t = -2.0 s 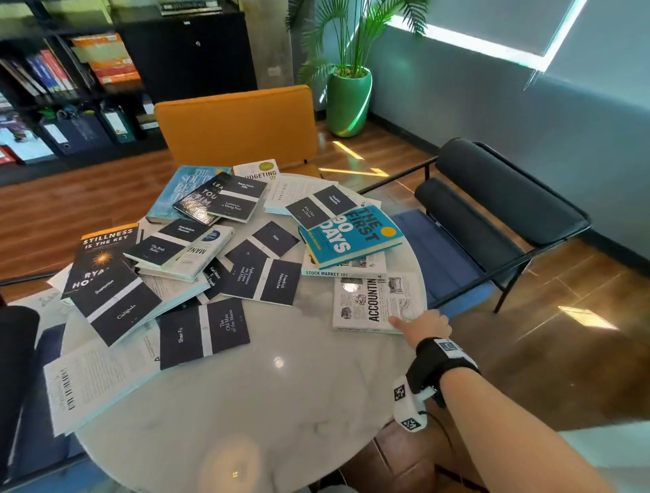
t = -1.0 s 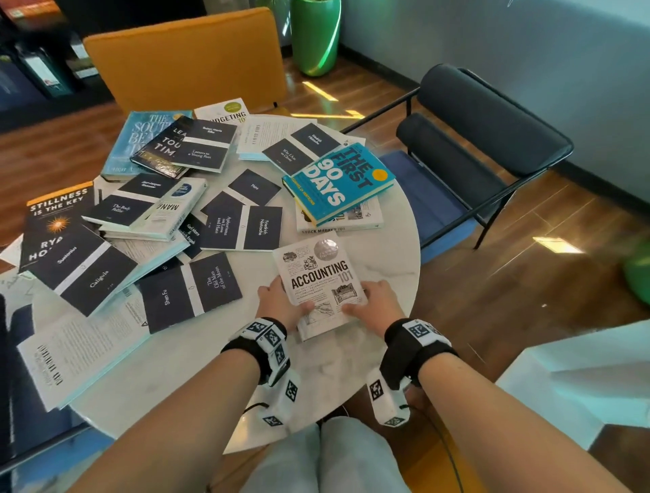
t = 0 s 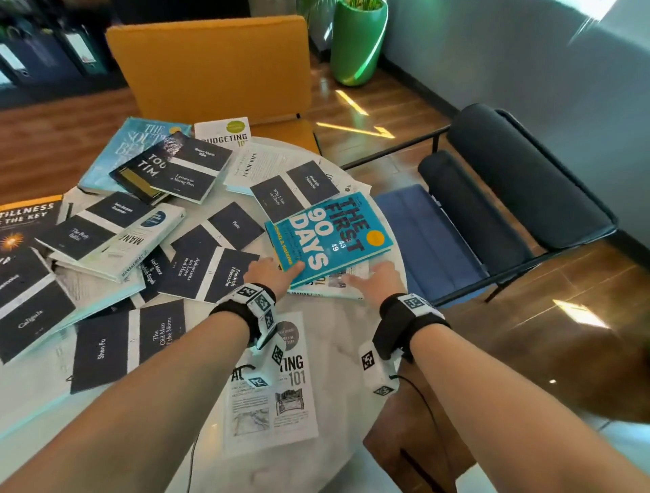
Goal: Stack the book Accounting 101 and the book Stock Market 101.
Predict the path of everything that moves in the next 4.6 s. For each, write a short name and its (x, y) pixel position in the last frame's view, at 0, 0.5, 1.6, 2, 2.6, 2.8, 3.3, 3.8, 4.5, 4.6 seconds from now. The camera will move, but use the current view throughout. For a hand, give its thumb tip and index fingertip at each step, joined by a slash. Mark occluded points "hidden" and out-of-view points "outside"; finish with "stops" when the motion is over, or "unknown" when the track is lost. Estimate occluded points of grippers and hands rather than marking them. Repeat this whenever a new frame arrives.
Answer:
white Stock Market 101 book: (333, 284) (333, 289) (381, 309) (290, 331) (262, 428) (257, 409) (243, 425) (269, 430) (293, 429) (292, 428)
blue The First 90 Days book: (329, 237) (325, 241) (290, 267) (283, 277) stops
left hand: (301, 260)/(273, 264) (280, 258)/(269, 265) (248, 282)/(238, 280) (261, 298)/(267, 301) (241, 338)/(228, 306) (249, 380)/(248, 348) (236, 457)/(227, 357) (266, 454)/(249, 371) (292, 449)/(271, 375) (292, 451)/(271, 376)
right hand: (344, 276)/(364, 274) (355, 294)/(372, 293) (426, 266)/(431, 248) (362, 322)/(378, 305) (312, 383)/(313, 381) (301, 389)/(306, 372) (254, 457)/(305, 377) (309, 444)/(328, 373) (341, 439)/(347, 369) (340, 438)/(345, 369)

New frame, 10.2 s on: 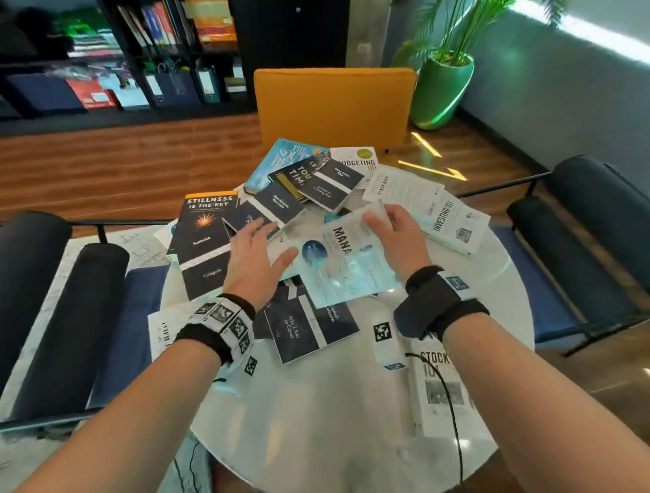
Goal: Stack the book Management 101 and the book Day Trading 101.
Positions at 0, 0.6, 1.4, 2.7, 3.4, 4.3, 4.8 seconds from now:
white Management 101 book: (345, 254) (426, 311) (455, 368) (465, 329) (472, 328) stops
black Caligula booklet: (204, 259) (204, 259) (204, 259) (204, 259) (204, 259) (216, 260) (304, 305)
white Day Trading 101 book: (175, 327) (175, 327) (175, 327) (175, 327) (175, 327) (203, 338) (184, 349)
left hand: (294, 245)/(274, 221) (405, 284)/(390, 287) (459, 444)/(423, 351) (454, 386)/(443, 313) (251, 333)/(251, 334) (170, 334)/(167, 339) (131, 332)/(133, 349)
right hand: (369, 212)/(371, 209) (462, 322)/(462, 303) (484, 447)/(485, 366) (497, 389)/(492, 328) (333, 324)/(338, 322) (223, 269)/(248, 263) (334, 284)/(333, 285)

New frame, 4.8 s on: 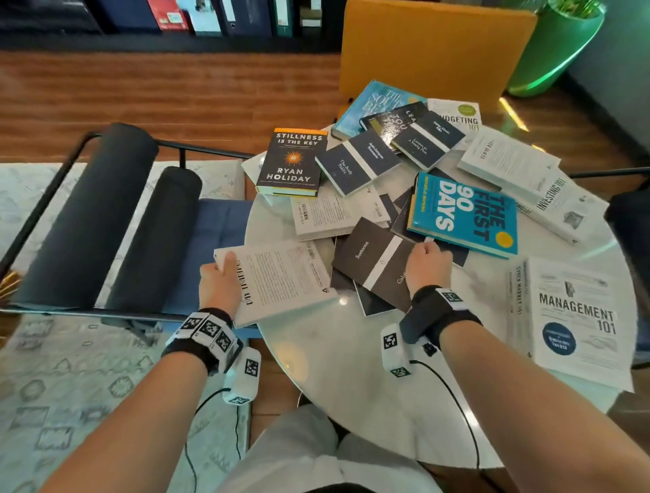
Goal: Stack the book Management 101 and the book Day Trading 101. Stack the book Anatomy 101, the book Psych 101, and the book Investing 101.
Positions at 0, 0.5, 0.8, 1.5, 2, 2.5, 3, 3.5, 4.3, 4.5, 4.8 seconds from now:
black Caligula booklet: (382, 261) (375, 279) stops
white Day Trading 101 book: (274, 278) (270, 243) (344, 205) (579, 288) (576, 308) (574, 312) (598, 318) (593, 315) stops
white Anatomy 101 book: (338, 210) (338, 210) (338, 210) (338, 210) (338, 210) (338, 210) (338, 210) (338, 210) (339, 227) (351, 229) (383, 193)
left hand: (229, 253)/(225, 269) (242, 218)/(222, 218) (318, 175)/(315, 189) (575, 303)/(549, 295) (563, 331)/(526, 294) (546, 370)/(539, 300) (534, 335)/(524, 313) (311, 225)/(290, 222) (302, 230)/(295, 238) (312, 231)/(308, 239) (354, 196)/(355, 202)
right hand: (427, 245)/(420, 246) (339, 275)/(344, 231) (385, 242)/(384, 218) (613, 315)/(610, 305) (611, 345)/(624, 323) (604, 383)/(622, 329) (575, 325)/(574, 287) (387, 229)/(395, 226) (370, 219)/(376, 233) (383, 219)/(393, 232) (425, 218)/(446, 203)

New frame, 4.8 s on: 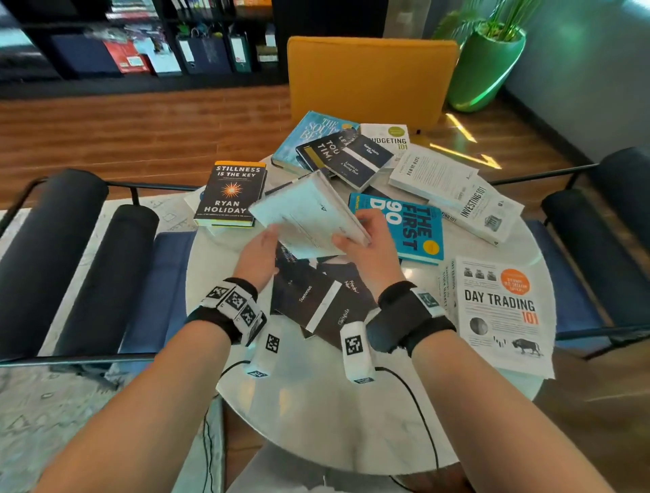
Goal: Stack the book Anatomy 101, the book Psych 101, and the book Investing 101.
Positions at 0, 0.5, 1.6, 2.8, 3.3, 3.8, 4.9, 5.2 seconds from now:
white Anatomy 101 book: (308, 215) (378, 237) (475, 294) (457, 325) (457, 325) (457, 325) (457, 325) hidden
white Psych 101 book: (433, 176) (433, 176) (433, 176) (433, 176) (431, 177) (431, 159) (510, 259) (494, 291)
left hand: (273, 222)/(281, 227) (364, 239)/(369, 238) (500, 370)/(482, 304) (428, 185)/(412, 189) (406, 173)/(388, 170) (416, 143)/(407, 168) (516, 266)/(491, 243) (506, 300)/(473, 268)
right hand: (334, 238)/(349, 222) (432, 292)/(429, 259) (533, 372)/(543, 319) (528, 194)/(525, 192) (464, 185)/(464, 166) (467, 185)/(453, 155) (553, 267)/(544, 252) (540, 308)/(532, 299)

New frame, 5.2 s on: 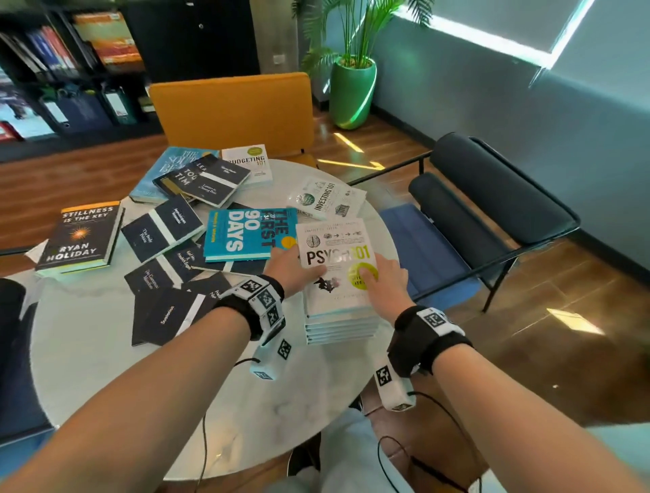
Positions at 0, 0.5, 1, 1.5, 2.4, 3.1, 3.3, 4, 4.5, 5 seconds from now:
white Psych 101 book: (337, 264) (337, 264) (339, 268) (338, 282) (338, 282) (338, 282) (338, 282) hidden hidden hidden
white Investing 101 book: (328, 199) (328, 199) (328, 199) (328, 199) (333, 183) (334, 171) (336, 219) (336, 261) stops
left hand: (329, 267)/(310, 249) (323, 328)/(306, 263) (331, 320)/(309, 265) (293, 193)/(287, 193) (316, 189)/(295, 186) (324, 173)/(283, 153) (329, 220)/(313, 207) (332, 304)/(306, 251) (321, 321)/(303, 258) (318, 356)/(311, 303)
right hand: (363, 267)/(362, 262) (353, 317)/(366, 261) (355, 306)/(364, 260) (369, 202)/(371, 197) (350, 176)/(359, 170) (361, 181)/(360, 173) (363, 234)/(359, 225) (350, 303)/(367, 264) (367, 309)/(368, 270) (368, 349)/(367, 320)

